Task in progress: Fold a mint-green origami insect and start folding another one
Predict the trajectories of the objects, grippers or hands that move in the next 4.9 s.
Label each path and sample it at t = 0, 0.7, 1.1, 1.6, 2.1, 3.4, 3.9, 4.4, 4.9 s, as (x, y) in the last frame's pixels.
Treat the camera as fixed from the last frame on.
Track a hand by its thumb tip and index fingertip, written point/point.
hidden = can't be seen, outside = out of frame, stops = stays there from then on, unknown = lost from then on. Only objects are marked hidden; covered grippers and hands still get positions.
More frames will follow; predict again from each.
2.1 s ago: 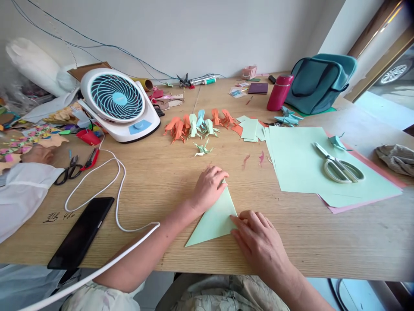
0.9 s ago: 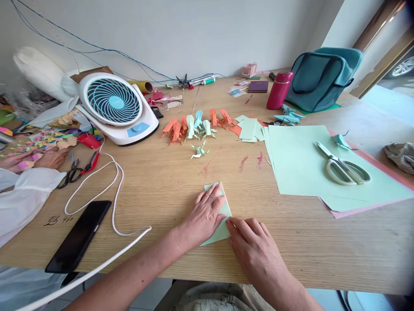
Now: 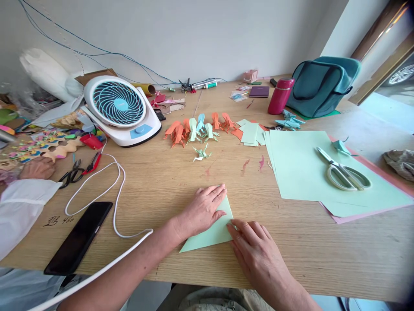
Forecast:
folded mint-green paper sheet: (213, 227) (220, 224) (221, 220) (220, 214) (217, 215) (208, 219) (218, 218) (218, 256) (229, 226)
left hand: (227, 212)/(228, 192) (229, 214)/(228, 193) (232, 213)/(229, 191) (236, 215)/(232, 193) (234, 211)/(231, 191) (237, 210)/(233, 190) (240, 253)/(231, 209) (213, 282)/(233, 273) (228, 215)/(224, 217)
right hand: (236, 238)/(227, 228) (236, 241)/(228, 233) (239, 245)/(228, 233) (241, 252)/(230, 240) (259, 260)/(248, 257) (263, 259)/(253, 251) (263, 260)/(251, 251) (263, 259)/(249, 248) (256, 220)/(256, 228)

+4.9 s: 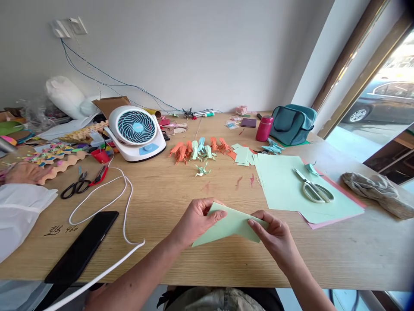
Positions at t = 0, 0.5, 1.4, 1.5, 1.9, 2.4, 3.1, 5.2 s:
folded mint-green paper sheet: (228, 225) (232, 226) (221, 224) (222, 223) (230, 225) (231, 213) (217, 198) (207, 186)
white-handled scissors: (312, 188) (312, 188) (312, 188) (312, 188) (312, 188) (312, 188) (308, 186) (235, 212)
left hand: (228, 212)/(225, 218) (227, 208)/(224, 218) (216, 209)/(215, 210) (218, 209)/(217, 210) (221, 216)/(230, 206) (236, 203)/(236, 202) (213, 183)/(216, 185) (212, 185)/(210, 176)
right hand: (249, 220)/(249, 228) (250, 225)/(247, 231) (252, 229)/(249, 237) (250, 229)/(244, 228) (260, 217)/(247, 215) (296, 184)/(296, 176) (310, 189)/(313, 191) (246, 216)/(229, 223)

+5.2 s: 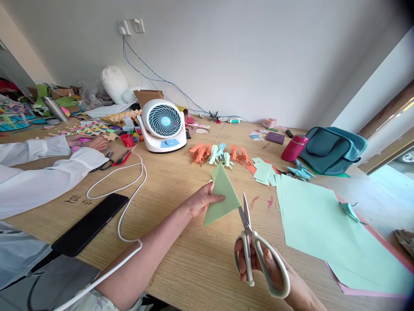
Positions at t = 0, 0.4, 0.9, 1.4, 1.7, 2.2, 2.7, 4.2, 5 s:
folded mint-green paper sheet: (221, 198) (220, 197) (221, 197) (223, 195) (222, 196) (221, 197) (223, 201) (227, 210) (229, 214)
white-handled scissors: (253, 243) (256, 240) (260, 238) (261, 238) (260, 239) (258, 240) (258, 238) stops
left hand: (228, 199)/(227, 187) (226, 197)/(225, 185) (226, 196)/(226, 185) (222, 190)/(225, 189) (222, 190)/(225, 190) (222, 191)/(225, 191) (224, 195)/(228, 195) (228, 204)/(231, 205) (231, 209)/(233, 212)
right hand: (262, 250)/(238, 247) (264, 246)/(244, 253) (261, 240)/(247, 256) (262, 239)/(247, 254) (261, 240)/(248, 256) (258, 243)/(245, 259) (257, 239)/(245, 257) (254, 238)/(243, 253) (254, 235)/(243, 252)

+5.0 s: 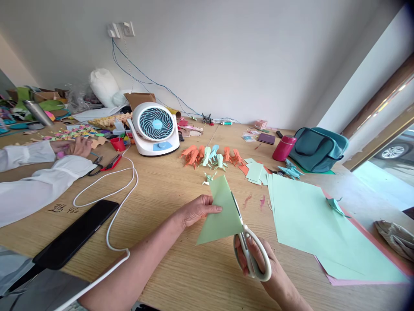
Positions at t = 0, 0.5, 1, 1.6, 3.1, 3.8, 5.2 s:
folded mint-green paper sheet: (221, 215) (222, 219) (221, 223) (221, 226) (219, 235) (220, 238) (220, 246)
left hand: (223, 210)/(225, 213) (219, 197)/(222, 199) (220, 200)/(223, 202) (223, 204)/(224, 207) (222, 201)/(224, 202) (223, 203)/(226, 204) (228, 210)/(230, 211)
right hand: (245, 235)/(236, 252) (244, 238)/(234, 254) (244, 237)/(234, 253) (241, 238)/(241, 263) (239, 239)/(242, 266) (239, 240)/(238, 261) unknown

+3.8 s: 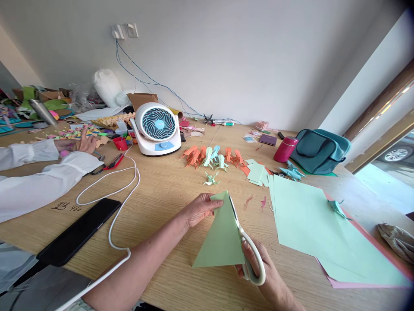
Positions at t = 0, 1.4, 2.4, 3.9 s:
folded mint-green paper sheet: (221, 238) (221, 246) (226, 231) (230, 214)
white-handled scissors: (243, 237) hidden (312, 233) (312, 233)
mint-green paper strip: hidden hidden (218, 197) (253, 179)
left hand: (224, 203)/(227, 205) (229, 210)/(231, 211) (225, 200)/(224, 201) (219, 196)/(215, 197)

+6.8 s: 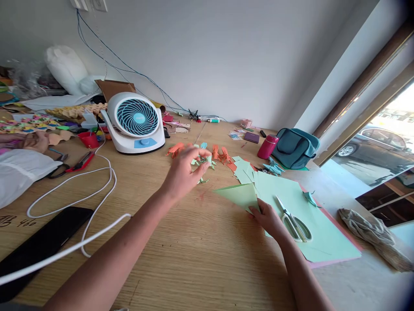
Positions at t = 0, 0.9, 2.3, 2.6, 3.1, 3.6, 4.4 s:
left hand: (206, 165)/(207, 160) (200, 181)/(201, 180) (193, 183)/(199, 186) (196, 184)/(200, 188) (197, 187)/(200, 189) (195, 187)/(201, 191) (190, 170)/(198, 171)

